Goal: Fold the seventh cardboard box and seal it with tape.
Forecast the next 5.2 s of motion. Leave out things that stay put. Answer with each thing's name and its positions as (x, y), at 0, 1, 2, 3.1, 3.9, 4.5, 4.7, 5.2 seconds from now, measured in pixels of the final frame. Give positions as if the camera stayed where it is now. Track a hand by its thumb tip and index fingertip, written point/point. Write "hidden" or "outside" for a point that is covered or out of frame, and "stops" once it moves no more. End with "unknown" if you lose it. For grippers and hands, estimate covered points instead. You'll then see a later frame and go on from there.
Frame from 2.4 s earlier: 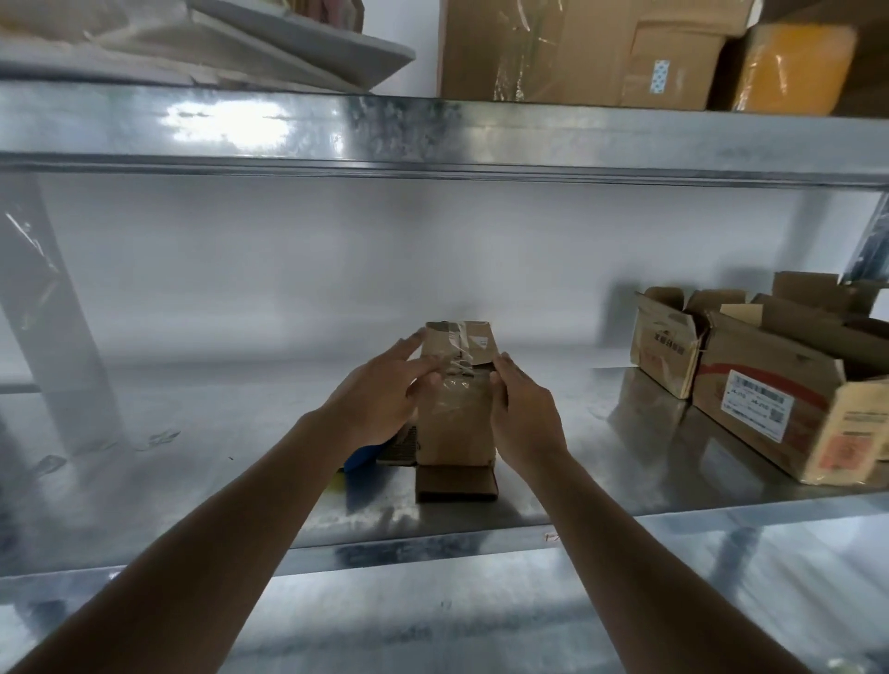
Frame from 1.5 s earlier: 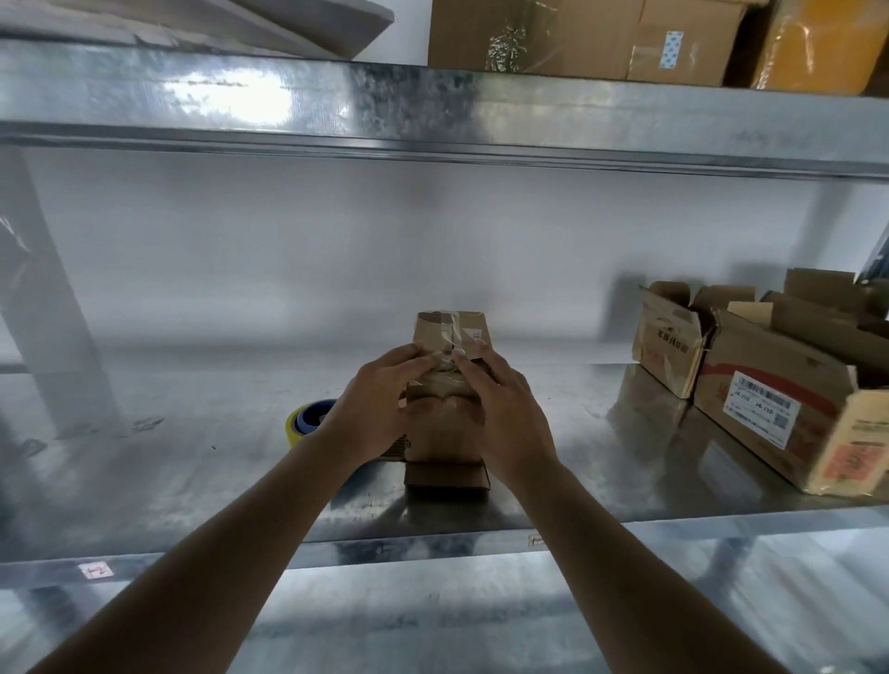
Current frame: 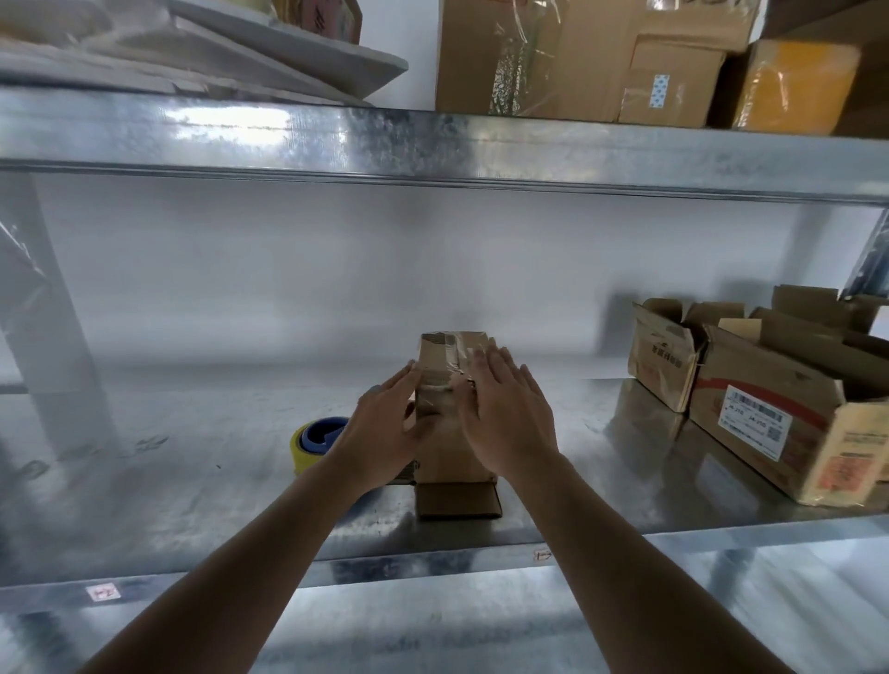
small brown cardboard box: (450, 417) (460, 419) (461, 418) (464, 419) (466, 416) (483, 412) (504, 419) (543, 431)
left hand: (440, 412)/(435, 362) (429, 440)/(439, 394) (430, 395)/(419, 365) (441, 395)/(437, 410) (446, 374)/(452, 405) (466, 396)/(464, 339) (464, 382)/(468, 343) (523, 390)/(511, 392)
right hand: (459, 375)/(477, 342) (499, 397)/(486, 392) (505, 401)/(493, 406) (500, 394)/(518, 375) (465, 397)/(509, 373) (495, 398)/(495, 386) (552, 416)/(539, 376) (588, 423)/(568, 355)

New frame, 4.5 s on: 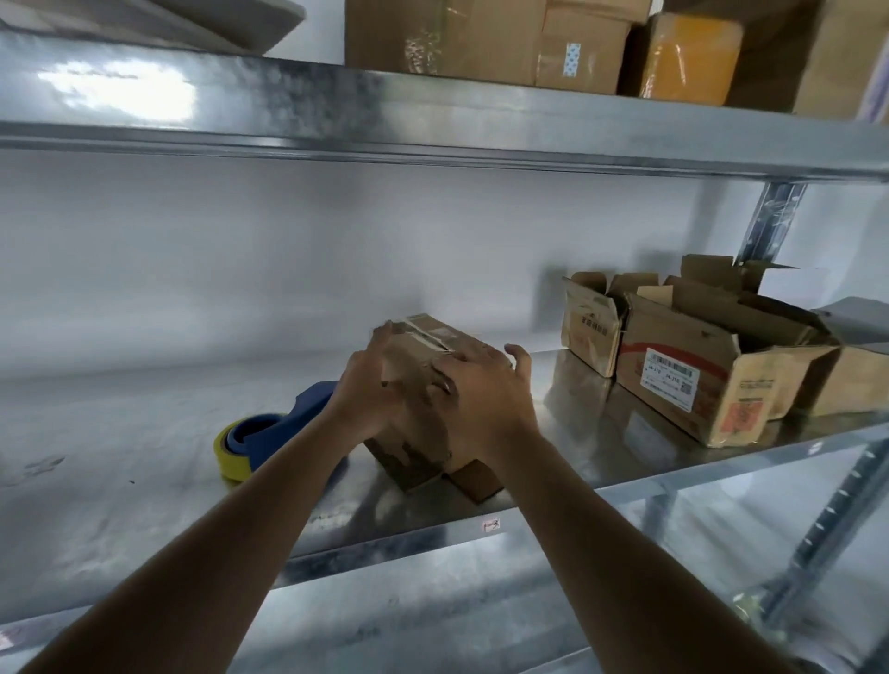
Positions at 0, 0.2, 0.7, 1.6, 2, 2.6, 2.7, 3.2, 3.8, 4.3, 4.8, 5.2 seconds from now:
small brown cardboard box: (424, 392) (445, 397) (484, 405) (483, 410) (475, 403) (470, 402) (470, 402) (467, 401) (465, 404) (474, 369) (493, 363) (490, 394)
left hand: (405, 378)/(400, 320) (403, 364)/(404, 323) (461, 366)/(451, 370) (453, 398)/(465, 371) (448, 382)/(455, 366) (440, 388)/(435, 354) (446, 388)/(430, 346) (441, 380)/(421, 338) (441, 398)/(406, 356) (430, 368)/(438, 373) (467, 344)/(469, 329) (448, 372)/(484, 321)
right hand: (434, 377)/(434, 365) (491, 390)/(477, 351) (525, 393)/(503, 329) (521, 342)/(511, 329) (509, 379)/(506, 356) (504, 375)/(506, 352) (500, 376)/(504, 354) (499, 372)/(501, 354) (498, 386)/(496, 352) (506, 385)/(523, 377) (523, 370)/(515, 379) (521, 339)/(518, 324)

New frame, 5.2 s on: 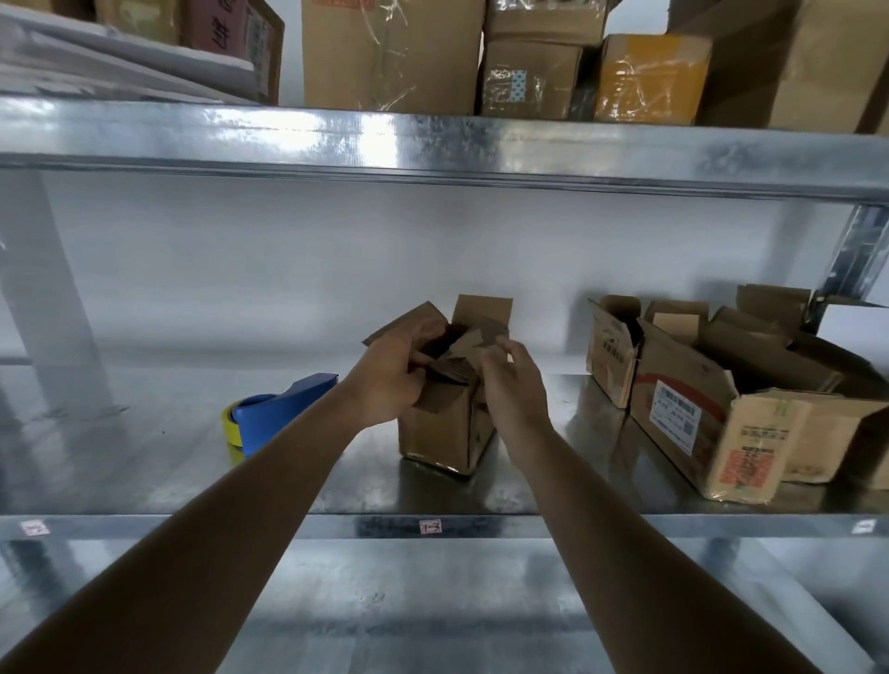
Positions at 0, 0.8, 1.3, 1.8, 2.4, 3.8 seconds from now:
small brown cardboard box: (447, 400) (460, 395) (477, 395) (493, 388) (489, 394) (571, 361)
left hand: (408, 373)/(447, 330) (432, 368)/(428, 367) (467, 389)/(467, 373) (490, 387)/(479, 370) (486, 390)/(469, 353) (580, 349)/(563, 330)
right hand: (483, 350)/(490, 337) (506, 351)/(509, 326) (486, 364)/(510, 343) (511, 343)/(523, 337) (484, 333)/(506, 331) (591, 336)/(586, 331)

